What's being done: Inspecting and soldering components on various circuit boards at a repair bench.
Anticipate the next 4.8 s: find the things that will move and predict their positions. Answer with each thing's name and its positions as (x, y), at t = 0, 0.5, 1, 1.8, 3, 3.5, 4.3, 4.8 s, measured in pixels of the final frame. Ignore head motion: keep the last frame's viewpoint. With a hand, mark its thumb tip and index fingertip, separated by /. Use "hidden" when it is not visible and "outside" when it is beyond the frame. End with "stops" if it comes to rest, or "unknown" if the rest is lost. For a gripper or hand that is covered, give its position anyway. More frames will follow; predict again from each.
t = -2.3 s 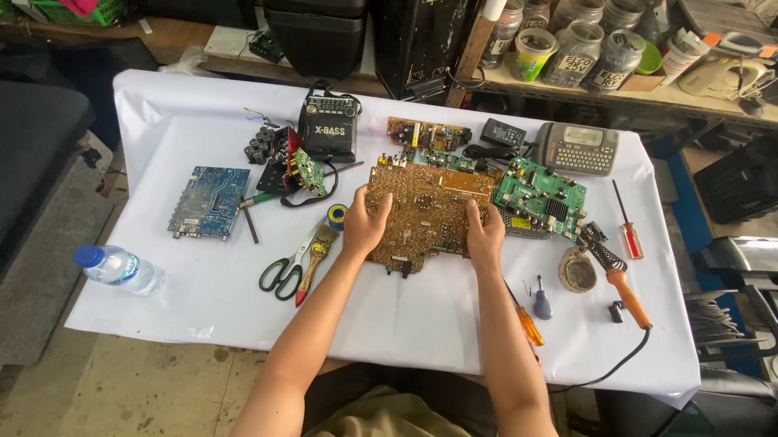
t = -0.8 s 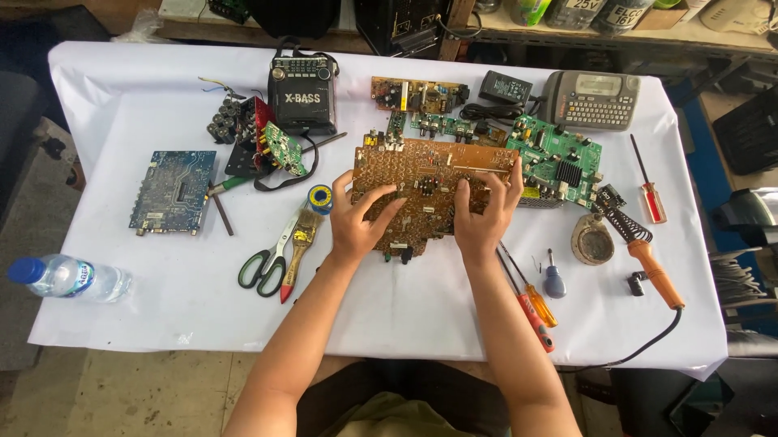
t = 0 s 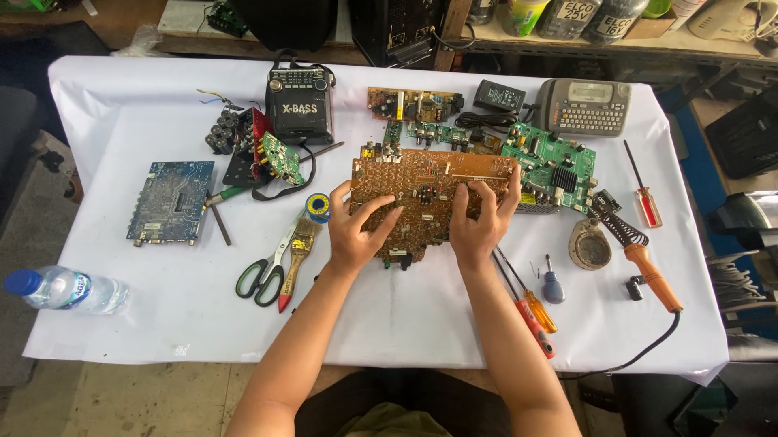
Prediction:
left hand: (396, 211)/(390, 201) (394, 210)/(388, 200) (396, 212)/(388, 201) (410, 214)/(403, 202) (412, 219)/(409, 210) (413, 223)/(413, 214) stops
right hand: (462, 185)/(470, 184) (461, 185)/(468, 183) (460, 185)/(474, 179) (439, 193)/(469, 173) (427, 199)/(475, 174) (435, 198)/(475, 177) stops

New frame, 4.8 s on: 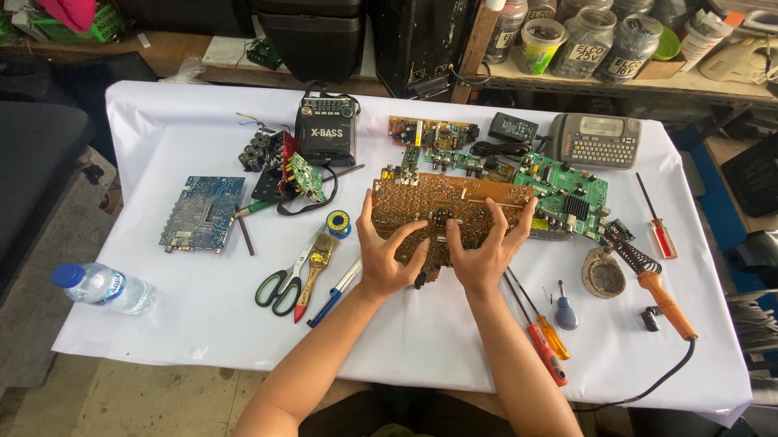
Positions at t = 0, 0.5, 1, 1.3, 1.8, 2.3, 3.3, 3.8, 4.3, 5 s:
left hand: (425, 242)/(425, 225) (426, 242)/(425, 226) (426, 242)/(416, 218) (427, 242)/(413, 218) (428, 242)/(412, 217) (426, 241)/(404, 216) (420, 234)/(401, 212) stops
right hand: (450, 217)/(486, 199) (444, 217)/(489, 198) (441, 221)/(487, 205) (451, 218)/(486, 205) (452, 217)/(489, 205) (462, 217)/(489, 205) (482, 215)/(483, 208) stops

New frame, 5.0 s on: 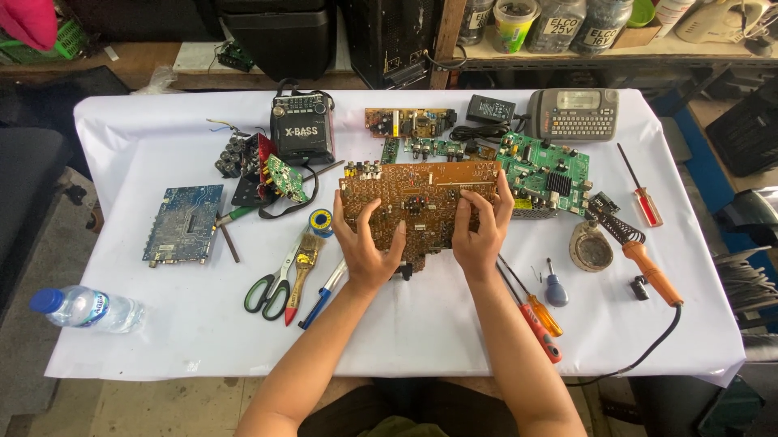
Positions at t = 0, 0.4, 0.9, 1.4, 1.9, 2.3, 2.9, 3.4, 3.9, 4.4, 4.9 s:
left hand: (402, 225)/(380, 202) (401, 224)/(379, 203) (401, 224)/(383, 203) (401, 223)/(383, 203) (401, 224)/(384, 203) (401, 224)/(385, 204) (399, 224)/(372, 205) (389, 216)/(376, 211) (390, 218)/(373, 209) (393, 217)/(389, 212) (404, 224)/(401, 217)
right hand: (464, 200)/(461, 193) (475, 199)/(477, 186) (473, 198)/(475, 191) (472, 198)/(472, 193) (471, 200)/(468, 194) (474, 198)/(471, 193) (428, 204)/(476, 177) (430, 205)/(472, 179) (431, 207)/(470, 182) (442, 207)/(460, 190) (423, 213)/(465, 188)

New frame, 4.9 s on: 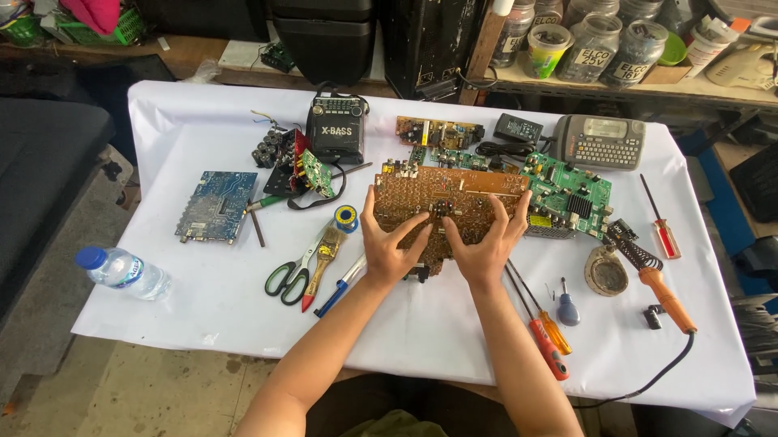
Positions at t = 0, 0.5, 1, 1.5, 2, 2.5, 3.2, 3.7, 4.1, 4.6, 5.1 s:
left hand: (427, 225)/(426, 217) (425, 222)/(424, 214) (423, 223)/(417, 210) (418, 220)/(407, 204) (418, 221)/(403, 200) stops
right hand: (446, 217)/(489, 196) (459, 215)/(488, 195) (448, 215)/(490, 195) (448, 215)/(477, 197) (448, 216)/(478, 197) (457, 215)/(484, 198) (470, 215)/(479, 207) (480, 219)/(476, 203) stops

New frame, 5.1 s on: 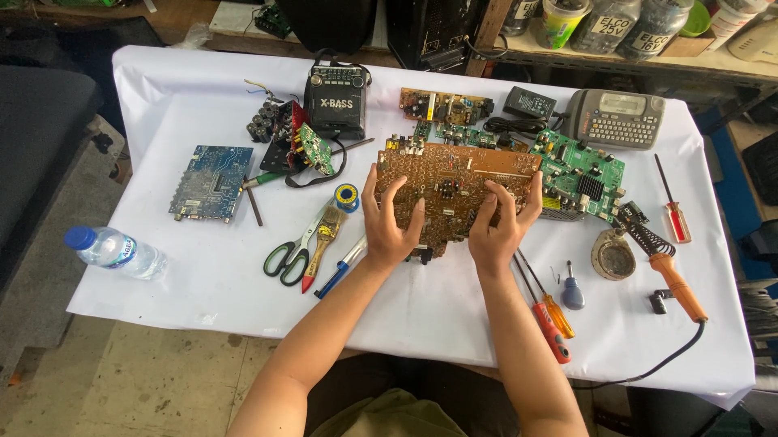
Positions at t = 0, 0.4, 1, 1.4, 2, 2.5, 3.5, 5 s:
right hand: (493, 196)/(487, 184) (473, 195)/(486, 183) (444, 211)/(477, 172) (458, 204)/(476, 175) (455, 204)/(477, 172) (444, 212)/(478, 172) (472, 205)/(480, 176) (469, 217)/(479, 176)

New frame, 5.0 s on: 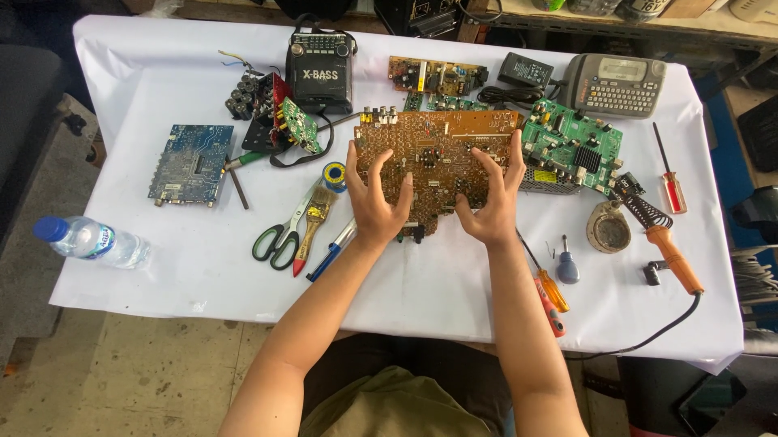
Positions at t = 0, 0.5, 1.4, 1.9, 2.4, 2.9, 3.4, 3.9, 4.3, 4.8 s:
right hand: (462, 194)/(473, 151) (473, 185)/(479, 152) (472, 184)/(484, 148) (482, 188)/(494, 147) (476, 194)/(500, 140) (479, 196)/(499, 140) (482, 206)/(493, 144) (479, 204)/(487, 147) stops

